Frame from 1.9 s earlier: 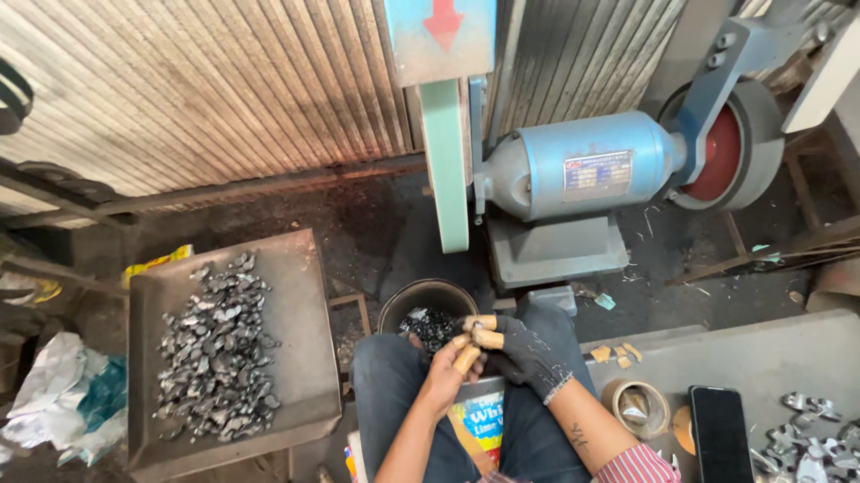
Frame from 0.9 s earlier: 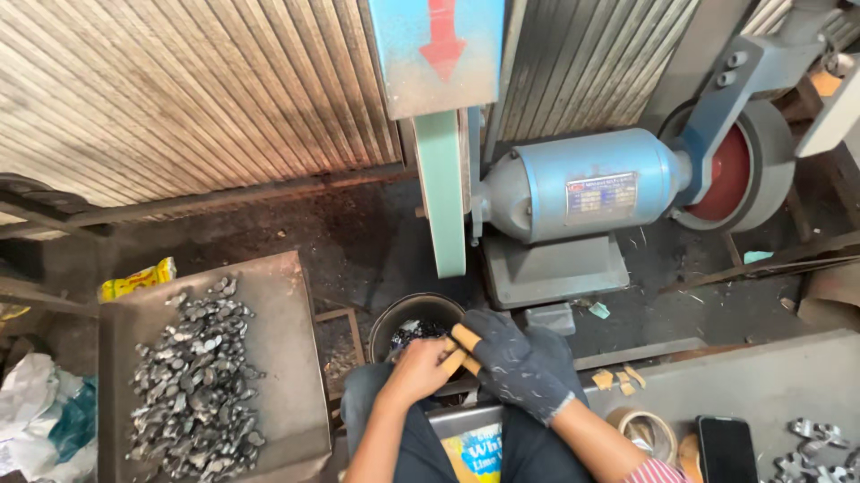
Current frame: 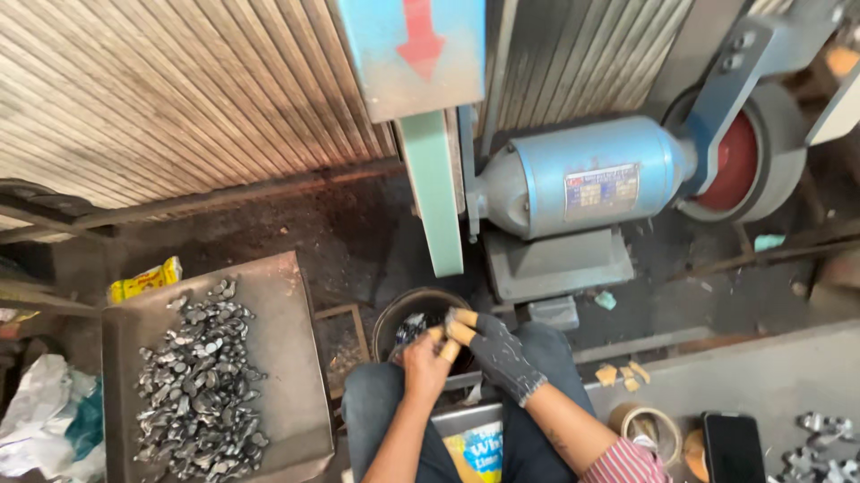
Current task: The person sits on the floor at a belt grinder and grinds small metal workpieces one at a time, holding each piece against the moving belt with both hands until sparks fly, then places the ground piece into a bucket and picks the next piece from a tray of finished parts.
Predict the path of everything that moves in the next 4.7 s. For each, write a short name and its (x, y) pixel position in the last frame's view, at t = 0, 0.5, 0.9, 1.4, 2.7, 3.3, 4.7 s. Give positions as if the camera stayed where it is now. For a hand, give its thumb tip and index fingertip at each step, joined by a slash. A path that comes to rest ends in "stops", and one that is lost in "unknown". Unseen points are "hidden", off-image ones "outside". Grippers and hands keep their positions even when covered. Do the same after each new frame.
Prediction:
small metal workpiece: (445, 329) (448, 289) (454, 303) (437, 283) hidden hidden hidden
small metal workpiece: hidden hidden hidden hidden (323, 328) (469, 320) (433, 281)
left hand: (454, 335)/(447, 323) (471, 298)/(475, 295) (463, 309)/(457, 297) (431, 271)/(430, 261) (329, 335)/(304, 319) (471, 335)/(479, 339) (426, 271)/(425, 260)
right hand: (451, 325)/(449, 310) (453, 290)/(455, 290) (455, 302)/(464, 290) (442, 297)/(432, 283) (424, 379)/(427, 352) (466, 328)/(460, 321) (432, 296)/(422, 287)

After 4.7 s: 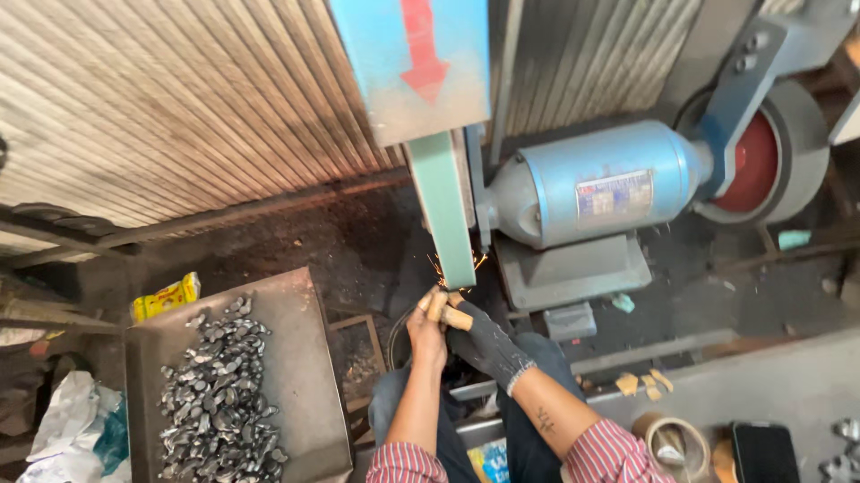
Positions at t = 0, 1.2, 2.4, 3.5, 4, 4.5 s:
small metal workpiece: (446, 294) (464, 313) hidden hidden hidden hidden
small metal workpiece: hidden hidden hidden (475, 372) (477, 315) (469, 312)
left hand: (439, 284)/(438, 272) (479, 314)/(473, 306) (449, 401)/(422, 367) (492, 384)/(462, 346) (476, 331)/(487, 333) (469, 316)/(478, 313)
right hand: (445, 310)/(435, 300) (466, 303)/(479, 292) (454, 344)/(461, 348) (483, 363)/(472, 359) (462, 335)/(457, 326) (454, 333)/(449, 317)

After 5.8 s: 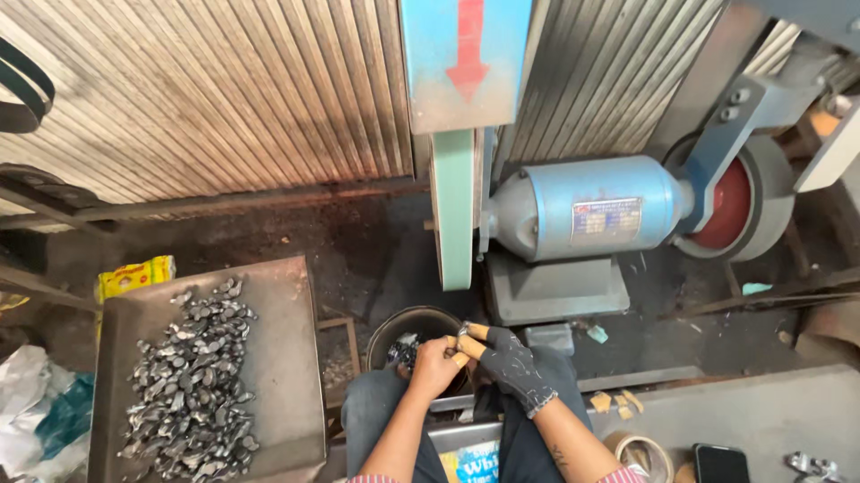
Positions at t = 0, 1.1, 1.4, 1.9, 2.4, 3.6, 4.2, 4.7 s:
small metal workpiece: (458, 338) (448, 307) (437, 300) hidden hidden hidden hidden hidden
small metal workpiece: hidden hidden hidden hidden (372, 370) (462, 306) (460, 351) (437, 300)
left hand: (472, 348)/(469, 342) (448, 308)/(449, 298) (430, 283)/(428, 273) (248, 397)/(240, 391) (362, 383)/(358, 366) (450, 304)/(454, 313) (457, 357)/(458, 346) (428, 292)/(429, 282)
right hand: (460, 340)/(458, 334) (453, 311)/(442, 306) (436, 304)/(428, 295) (436, 368)/(439, 342) (434, 385)/(423, 360) (436, 307)/(444, 316) (471, 358)/(480, 332) (426, 326)/(422, 304)

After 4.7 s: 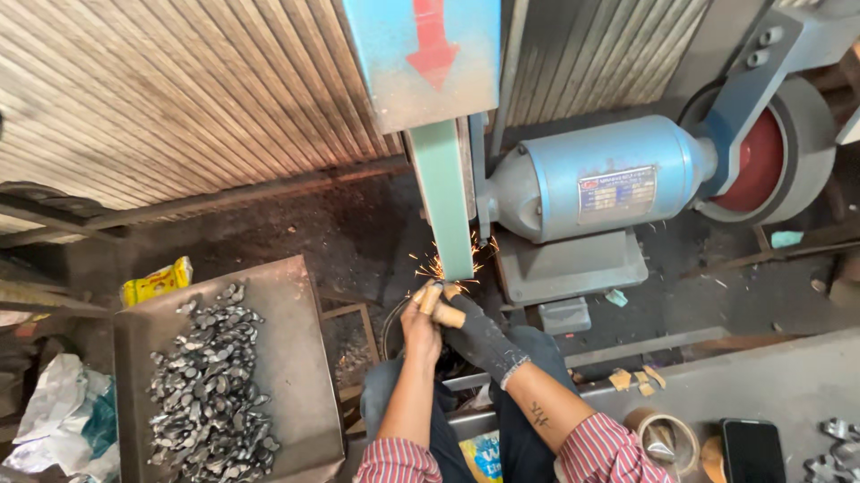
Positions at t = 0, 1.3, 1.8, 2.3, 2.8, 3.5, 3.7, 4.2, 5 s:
small metal workpiece: (442, 287) (466, 312) (442, 287) hidden hidden hidden hidden hidden hidden
small metal workpiece: hidden hidden hidden hidden hidden (475, 366) (483, 379) (466, 292) (461, 306)
left hand: (432, 279)/(433, 268) (469, 317)/(474, 307) (433, 270)/(433, 264) (348, 387)/(333, 375) (208, 384)/(192, 384) (485, 372)/(474, 346) (499, 390)/(510, 394) (461, 293)/(465, 287) (461, 313)/(453, 293)
right hand: (432, 316)/(426, 293) (467, 297)/(458, 296) (443, 301)/(431, 283) (454, 342)/(456, 319) (445, 373)/(448, 341) (488, 359)/(477, 355) (491, 370)/(480, 370) (445, 292)/(451, 298) (466, 311)/(453, 308)

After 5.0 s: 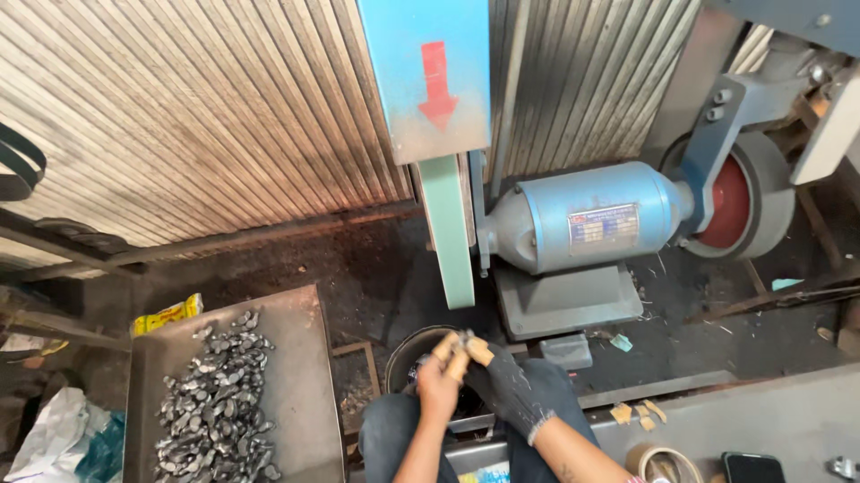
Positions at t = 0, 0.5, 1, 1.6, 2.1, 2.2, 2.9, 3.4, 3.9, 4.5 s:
small metal workpiece: (464, 337) (453, 359) (461, 325) (463, 339) (446, 318) (441, 315) hidden hidden hidden hidden
small metal workpiece: hidden hidden hidden hidden hidden hidden hidden (251, 398) (492, 405) (471, 324)
left hand: (463, 344)/(456, 325) (467, 361)/(460, 348) (481, 335)/(479, 334) (467, 343)/(472, 334) (436, 302)/(438, 297) (432, 313)/(424, 300) (208, 422)/(205, 410) (255, 403)/(252, 392) (497, 414)/(508, 412) (461, 321)/(470, 325)
right hand: (468, 341)/(455, 338) (457, 355)/(453, 337) (466, 326)/(472, 324) (470, 330)/(459, 328) (445, 343)/(436, 320) (449, 344)/(439, 327) (445, 406)/(451, 374) (444, 427)/(445, 396) (500, 400)/(477, 401) (450, 328)/(454, 335)

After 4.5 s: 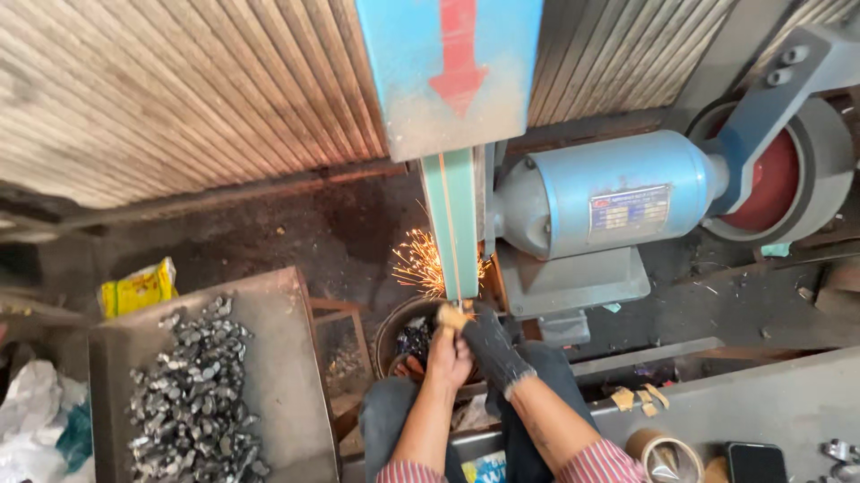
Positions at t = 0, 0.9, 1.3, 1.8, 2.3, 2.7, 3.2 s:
small metal workpiece: (464, 306) (444, 304) (454, 348) (457, 305) (465, 326) (443, 299) hidden
left hand: (452, 302)/(461, 305) (434, 293)/(437, 282) (468, 352)/(465, 342) (478, 316)/(484, 317) (472, 333)/(476, 321) (437, 282)/(435, 274) (346, 383)/(327, 363)
right hand: (442, 314)/(446, 318) (438, 322)/(430, 309) (462, 342)/(458, 329) (463, 309)/(468, 306) (471, 316)/(460, 310) (446, 317)/(433, 295) (451, 355)/(457, 326)

